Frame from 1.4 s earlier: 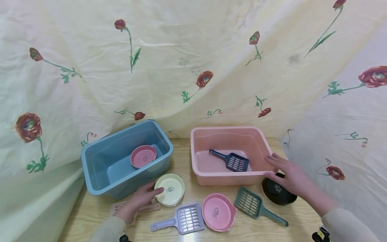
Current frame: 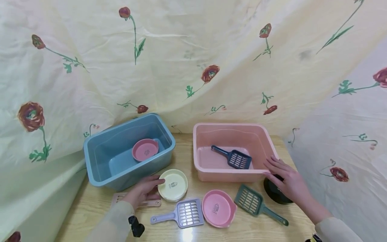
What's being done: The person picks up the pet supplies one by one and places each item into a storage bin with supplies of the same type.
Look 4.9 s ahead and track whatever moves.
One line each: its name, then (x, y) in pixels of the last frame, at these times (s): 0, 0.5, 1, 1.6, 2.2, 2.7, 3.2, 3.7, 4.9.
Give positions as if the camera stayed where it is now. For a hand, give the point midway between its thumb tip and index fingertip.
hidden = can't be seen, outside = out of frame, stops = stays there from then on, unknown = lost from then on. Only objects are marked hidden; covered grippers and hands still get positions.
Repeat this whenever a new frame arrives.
cream pet bowl: (173, 185) (179, 187) (182, 187) (183, 187) (179, 193) (172, 183) (141, 151) (112, 143) (117, 156)
left hand: (169, 179) (175, 178) (180, 177) (179, 179) (178, 180) (174, 168) (142, 137) (113, 131) (118, 145)

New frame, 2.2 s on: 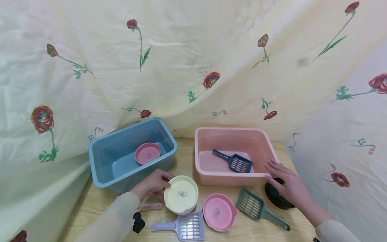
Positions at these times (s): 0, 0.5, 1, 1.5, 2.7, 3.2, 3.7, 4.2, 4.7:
cream pet bowl: (181, 195) (174, 184) (145, 153) (118, 145) (122, 158) (123, 166) (124, 167) (123, 167) (125, 170)
left hand: (180, 183) (176, 170) (146, 139) (118, 133) (122, 147) (127, 155) (128, 156) (127, 157) (129, 152)

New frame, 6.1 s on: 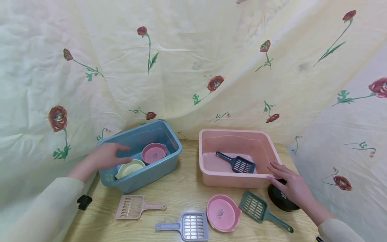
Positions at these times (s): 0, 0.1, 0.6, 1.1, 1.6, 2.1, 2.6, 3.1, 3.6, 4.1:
left hand: (138, 155) (136, 158) (134, 167) (131, 174) (132, 176) (131, 179) stops
right hand: (273, 172) (273, 172) (273, 172) (273, 172) (273, 172) (273, 173) (266, 181) (246, 192) (238, 197) (230, 199)

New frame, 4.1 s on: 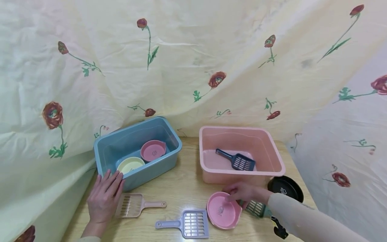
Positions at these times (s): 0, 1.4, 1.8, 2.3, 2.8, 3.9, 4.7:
pink pet bowl: (224, 210) (224, 211) (223, 212) (222, 216) (221, 213) (215, 196) (177, 147)
right hand: (231, 197) (227, 200) (227, 199) (227, 199) (229, 199) (221, 179) (184, 132)

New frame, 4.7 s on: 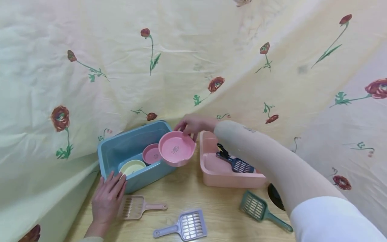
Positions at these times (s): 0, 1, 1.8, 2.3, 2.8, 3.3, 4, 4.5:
pink pet bowl: (177, 149) (156, 149) (159, 151) (156, 150) stops
right hand: (184, 134) (162, 137) (162, 140) (163, 136) (197, 143) (246, 152) (287, 174) (302, 186)

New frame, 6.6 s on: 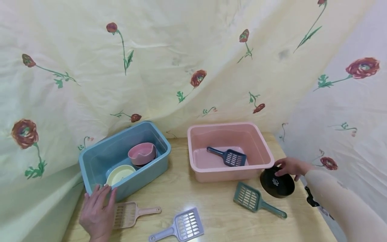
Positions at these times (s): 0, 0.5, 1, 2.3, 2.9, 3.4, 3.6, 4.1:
black pet bowl: (278, 182) (277, 184) (277, 186) (309, 159) (252, 141) (200, 144) (177, 145) (151, 145)

